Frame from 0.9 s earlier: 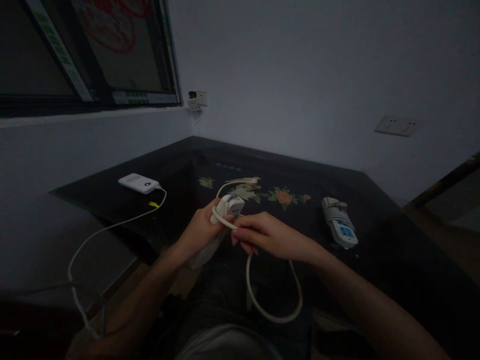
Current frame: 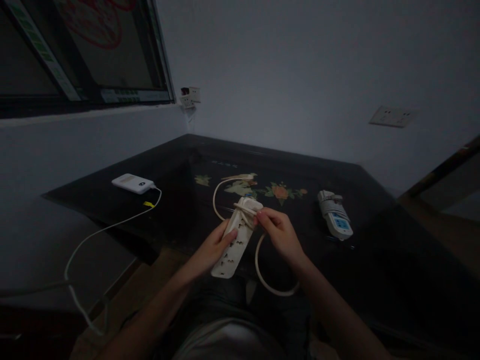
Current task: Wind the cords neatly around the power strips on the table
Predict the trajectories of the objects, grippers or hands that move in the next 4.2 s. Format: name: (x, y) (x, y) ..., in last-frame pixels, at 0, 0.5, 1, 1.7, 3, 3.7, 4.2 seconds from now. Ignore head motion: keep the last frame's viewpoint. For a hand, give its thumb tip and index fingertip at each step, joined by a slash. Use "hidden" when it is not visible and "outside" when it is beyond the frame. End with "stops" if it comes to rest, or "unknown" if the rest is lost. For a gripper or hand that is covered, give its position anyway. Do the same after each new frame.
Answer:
white Philips power strip with cream cord: (237, 238) (237, 239) (240, 239) (234, 238) (226, 235) (230, 174) (217, 205)
left hand: (240, 230)/(242, 225) (239, 225)/(240, 220) (240, 228)/(240, 221) (240, 229)/(244, 228) (223, 211)/(243, 228) (216, 156)/(252, 178) (195, 192)/(236, 210)
right hand: (256, 212)/(256, 227) (245, 233)/(247, 245) (260, 219)/(259, 234) (261, 225)/(263, 240) (277, 229)/(266, 246) (281, 158)/(280, 166) (273, 222)/(289, 224)

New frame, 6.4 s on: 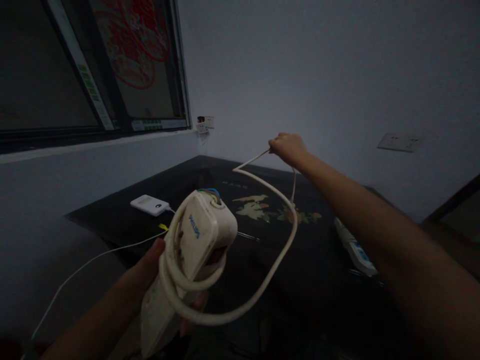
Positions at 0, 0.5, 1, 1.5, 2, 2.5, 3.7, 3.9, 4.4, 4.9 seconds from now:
white Philips power strip with cream cord: (187, 268) (187, 246) (179, 242) (182, 227) (206, 235) (263, 233) (287, 296) (282, 300) (282, 313) (290, 338)
right hand: (270, 151)/(272, 152) (331, 143)/(341, 145) (343, 155)/(353, 166) (318, 198)/(312, 204) (299, 241)/(296, 241) unknown

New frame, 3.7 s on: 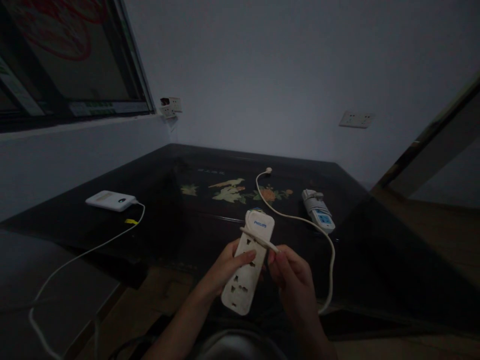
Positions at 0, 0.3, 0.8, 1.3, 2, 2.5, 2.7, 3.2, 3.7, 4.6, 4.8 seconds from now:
white Philips power strip with cream cord: (248, 261) (242, 265) (240, 274) (246, 292) (242, 275) (234, 324) (232, 313) (206, 241) (206, 210) (194, 197) (191, 194)
left hand: (257, 251)/(258, 248) (249, 251)/(252, 251) (241, 250)/(259, 259) (240, 267)/(267, 292) (220, 276)/(239, 299) (197, 320)/(218, 294) (211, 321)/(209, 306) (202, 249)/(198, 249) (200, 225)/(198, 220) (192, 211)/(191, 208) (192, 206)/(193, 203)
right hand: (276, 249)/(270, 265) (269, 257)/(263, 274) (263, 258)/(265, 265) (262, 282)/(248, 261) (269, 283)/(250, 261) (267, 264)/(268, 269) (252, 244)/(254, 242) (223, 217)/(228, 219) (229, 223)/(226, 241) (269, 233)/(272, 251) (250, 223)/(254, 240)

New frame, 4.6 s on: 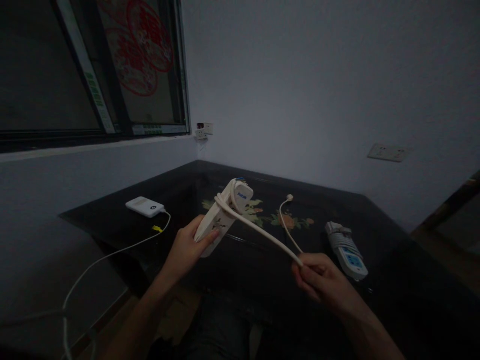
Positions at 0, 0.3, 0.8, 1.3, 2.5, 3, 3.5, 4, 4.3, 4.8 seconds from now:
white Philips power strip with cream cord: (223, 217) (224, 214) (221, 224) (230, 235) (222, 245) (252, 260) (241, 251) (258, 289) (263, 318) (247, 296)
left hand: (219, 230)/(216, 226) (220, 225)/(219, 221) (214, 229)/(226, 231) (219, 237)/(234, 242) unknown
right hand: (296, 267)/(296, 288) (282, 254)/(284, 272) (291, 241)/(285, 240) (278, 265)/(269, 269) (271, 266)/(262, 266) (303, 272)/(291, 273) (304, 275)/(296, 275) (289, 279)/(278, 282) unknown

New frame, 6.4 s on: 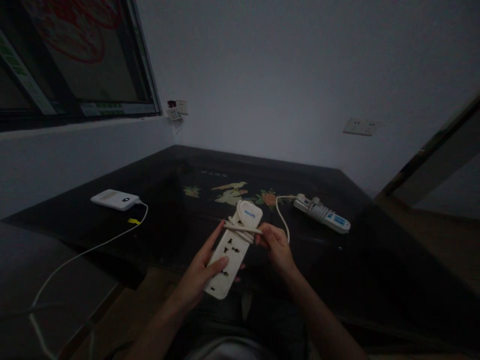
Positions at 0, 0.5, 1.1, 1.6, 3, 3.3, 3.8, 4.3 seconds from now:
white Philips power strip with cream cord: (233, 249) (219, 242) (215, 240) (219, 242) (223, 242) (217, 237) (215, 232) (257, 286)
power strip with blue label and grey cord: (322, 214) (321, 213) (323, 215) (331, 221) (325, 223) stops
left hand: (232, 255)/(218, 224) (220, 248)/(204, 222) (221, 248)/(200, 220) (224, 250)/(203, 221) (221, 247)/(215, 225) (210, 242)/(217, 223) (203, 235)/(223, 229) (231, 291)/(255, 252)
right hand: (263, 226)/(257, 243) (308, 211)/(309, 201) (326, 229)/(337, 217) (327, 231)/(342, 220) (247, 216)/(243, 229) (243, 232)/(241, 238) (256, 239)/(251, 258) unknown

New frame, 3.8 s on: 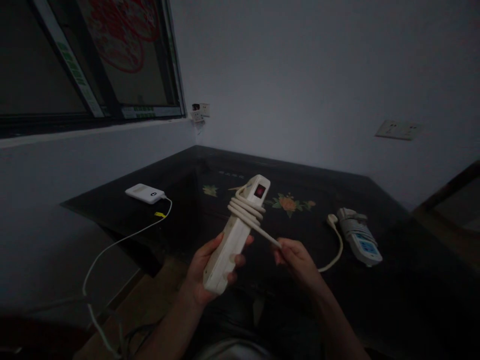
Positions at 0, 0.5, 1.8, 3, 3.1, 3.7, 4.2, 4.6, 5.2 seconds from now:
white Philips power strip with cream cord: (237, 233) (282, 294) (242, 226) (294, 232) (322, 285) (290, 247) (279, 233) (270, 225) (256, 222)
left hand: (227, 234)/(245, 230) (257, 295)/(278, 258) (239, 231)/(240, 215) (256, 240)/(293, 226) (282, 277)/(312, 248) (282, 256)/(277, 213) (272, 241)/(273, 218) (267, 232)/(266, 221) (254, 229)/(248, 212)

